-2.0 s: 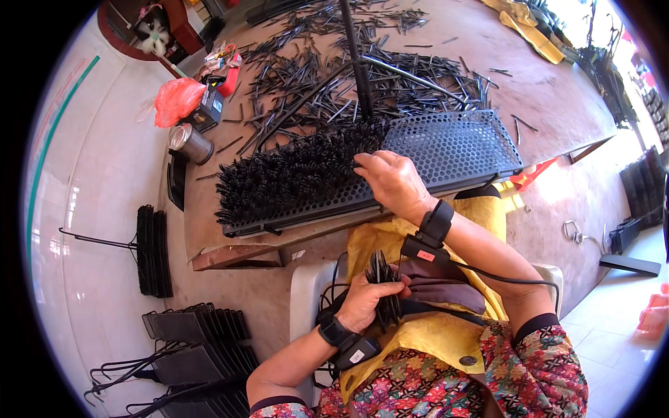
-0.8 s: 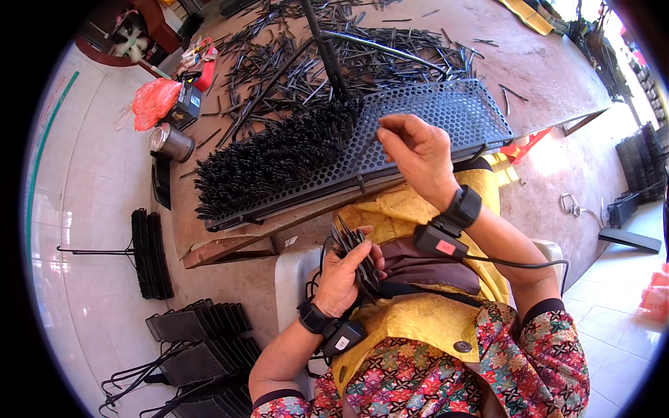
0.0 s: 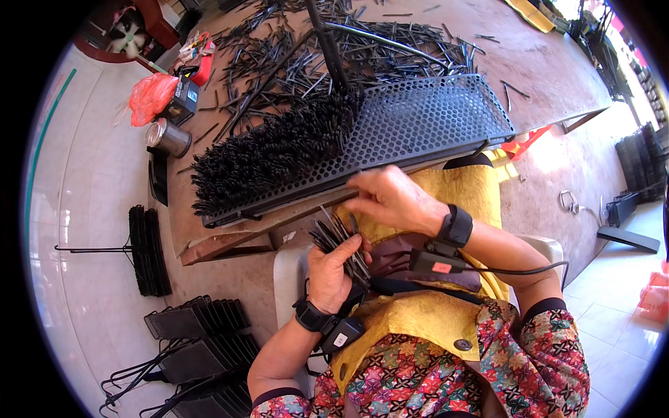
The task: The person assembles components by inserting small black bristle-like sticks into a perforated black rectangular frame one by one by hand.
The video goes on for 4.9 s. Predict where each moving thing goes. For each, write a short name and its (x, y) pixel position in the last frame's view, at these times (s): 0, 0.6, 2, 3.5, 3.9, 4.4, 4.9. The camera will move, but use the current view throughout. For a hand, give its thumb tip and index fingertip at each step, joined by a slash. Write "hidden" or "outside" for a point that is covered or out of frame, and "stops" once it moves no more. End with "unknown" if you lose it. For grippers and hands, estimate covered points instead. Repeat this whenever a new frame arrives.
bundle of black sticks: (340, 248) (337, 247) hidden (341, 247) (347, 252) (362, 260) (336, 253)
thin black stick: hidden hidden hidden hidden (367, 226) (369, 169) hidden
left hand: (357, 237)/(356, 231) (351, 237)/(348, 229) (336, 236)/(344, 233) (350, 238)/(355, 227) (368, 246)/(366, 238) (376, 257)/(381, 247) (352, 243)/(345, 235)
right hand: (355, 208)/(355, 190) (362, 151)/(362, 142) (299, 183)/(295, 166) (388, 274)/(379, 263) (374, 223)/(375, 218) (378, 161)/(381, 144) (320, 154)/(318, 142)

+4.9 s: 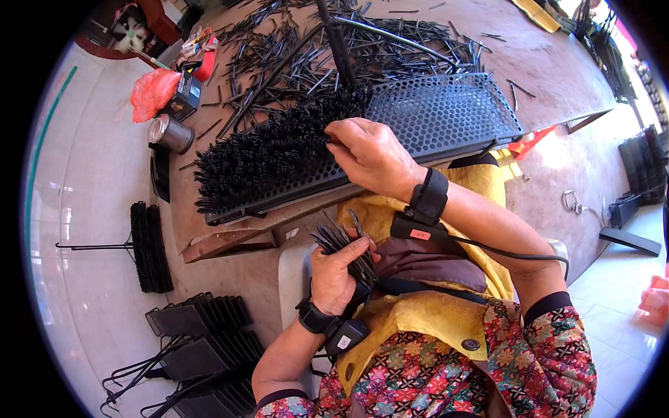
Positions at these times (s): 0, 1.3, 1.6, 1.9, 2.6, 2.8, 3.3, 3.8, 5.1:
bundle of black sticks: (346, 251) (345, 248) (358, 248) (349, 250) hidden hidden hidden hidden (371, 264)
left hand: (363, 241)/(355, 232) (364, 238)/(360, 230) (377, 245)/(371, 236) (367, 242)/(371, 235) (363, 238)/(363, 229) (354, 247)/(351, 244) (349, 228)/(358, 225) (346, 224)/(366, 225) (394, 268)/(400, 250)
right hand: (333, 148)/(331, 136) (333, 166)/(342, 157) (349, 218)/(341, 196) (374, 214)/(376, 205) (380, 231)/(373, 215) (368, 258)/(357, 239) (380, 232)/(381, 221) (382, 224)/(381, 202) (408, 200)/(407, 187)

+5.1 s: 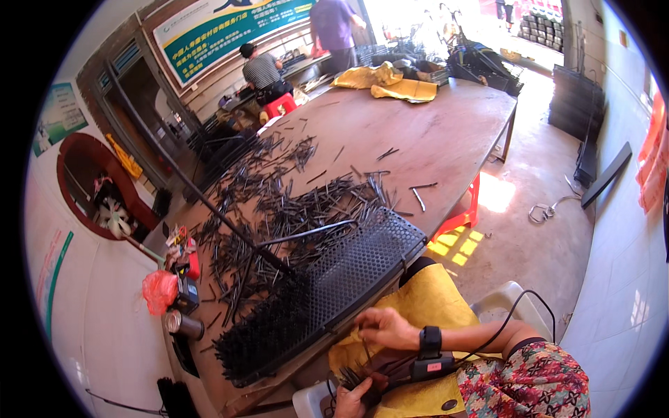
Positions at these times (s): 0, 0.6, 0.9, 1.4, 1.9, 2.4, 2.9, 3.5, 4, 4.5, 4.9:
bundle of black sticks: (355, 384) (335, 380) (318, 377) (319, 376) (318, 376) (318, 376) (318, 376) (318, 377) (322, 376) (330, 377) (336, 377)
thin black stick: (366, 348) (324, 310) hidden hidden hidden hidden hidden hidden hidden hidden hidden
left hand: (373, 379)/(375, 366) (346, 370)/(350, 369) (332, 369)/(331, 366) (332, 368)/(331, 366) (327, 367)/(328, 366) (330, 367)/(330, 365) (323, 365)/(330, 363) (331, 367)/(332, 363) (339, 367)/(340, 366) (341, 368)/(346, 366) (344, 369)/(352, 365)
right hand: (360, 334)/(356, 325) (329, 300)/(328, 294) (308, 307)/(305, 300) (311, 329)/(301, 316) (301, 317)/(299, 308) (298, 341)/(289, 332) (320, 346)/(319, 340) (299, 334)/(290, 328) (323, 363)/(313, 353) (335, 364)/(335, 359) (322, 356)/(321, 352)

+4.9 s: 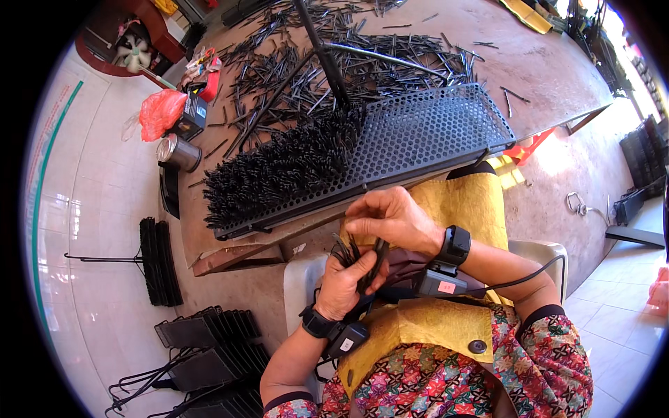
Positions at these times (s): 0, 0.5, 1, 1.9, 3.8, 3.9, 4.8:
bundle of black sticks: (356, 260) (365, 260) (352, 256) (355, 263) (339, 234) (341, 235) (351, 255)
left hand: (372, 253)/(381, 251) (377, 254)/(385, 254) (361, 247)/(369, 240) (378, 259)/(379, 257) (352, 248)/(358, 238) (355, 249)/(359, 237) (372, 262)/(376, 243)
right hand: (352, 227)/(350, 220) (375, 180)/(373, 180) (342, 163)/(344, 157) (374, 242)/(374, 231) (367, 246)/(367, 233) (368, 243)/(368, 228) (378, 239)/(376, 225)

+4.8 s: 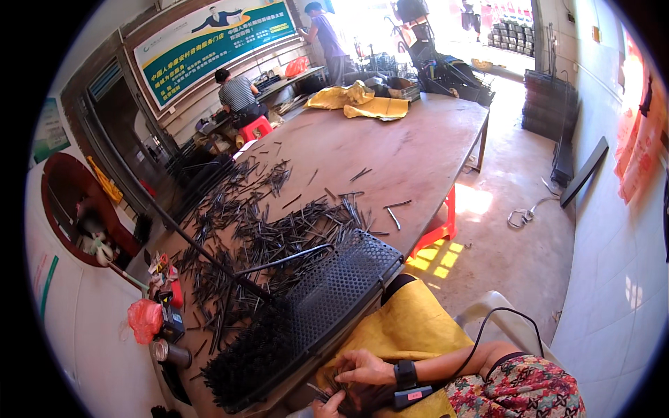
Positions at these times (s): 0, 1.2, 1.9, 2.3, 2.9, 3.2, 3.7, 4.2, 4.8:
bundle of black sticks: (326, 396) (318, 400) (317, 401) (318, 401) (322, 372) (332, 361) (328, 363) stops
thin black stick: hidden hidden hidden hidden (307, 307) (291, 287) (287, 291) hidden hidden
thin black stick: hidden hidden hidden hidden hidden hidden hidden (329, 343) (286, 292)
left hand: (343, 394)/(341, 381) (324, 389)/(326, 386) (320, 388)/(323, 385) (321, 389)/(324, 385) (327, 358)/(332, 353) (337, 348)/(344, 344) (332, 349)/(341, 346) (328, 347)/(338, 344) (326, 349)/(339, 345)
right hand: (337, 379)/(334, 370) (319, 322)/(320, 317) (282, 339)/(278, 335) (296, 353)/(289, 345) (308, 292)/(306, 284) (291, 277)/(290, 269) (284, 286)/(282, 282) (317, 336)/(316, 331) (286, 285)/(287, 278)

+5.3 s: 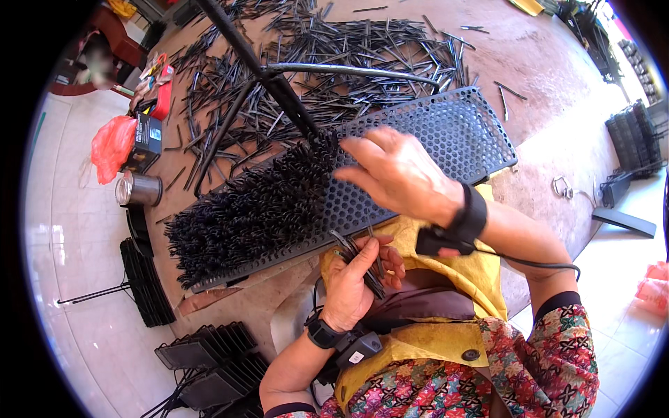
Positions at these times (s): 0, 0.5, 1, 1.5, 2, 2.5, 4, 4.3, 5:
thin black stick: hidden hidden hidden (378, 214) (336, 142) hidden hidden hidden hidden
left hand: (371, 242)/(389, 239) (365, 246)/(378, 243) (367, 247)/(376, 243) (362, 244)/(375, 238) (361, 248)/(368, 241) (369, 249)/(376, 246) (363, 254)/(366, 249) (361, 248)/(371, 240) (370, 254)/(374, 246)
right hand: (348, 180)/(351, 156) (371, 122)/(378, 109) (351, 159)/(347, 147) (381, 186)/(382, 174) (346, 147)/(345, 136) (363, 211)/(365, 202) (358, 126)/(361, 117) (341, 141)/(347, 132) (373, 245)/(374, 233)

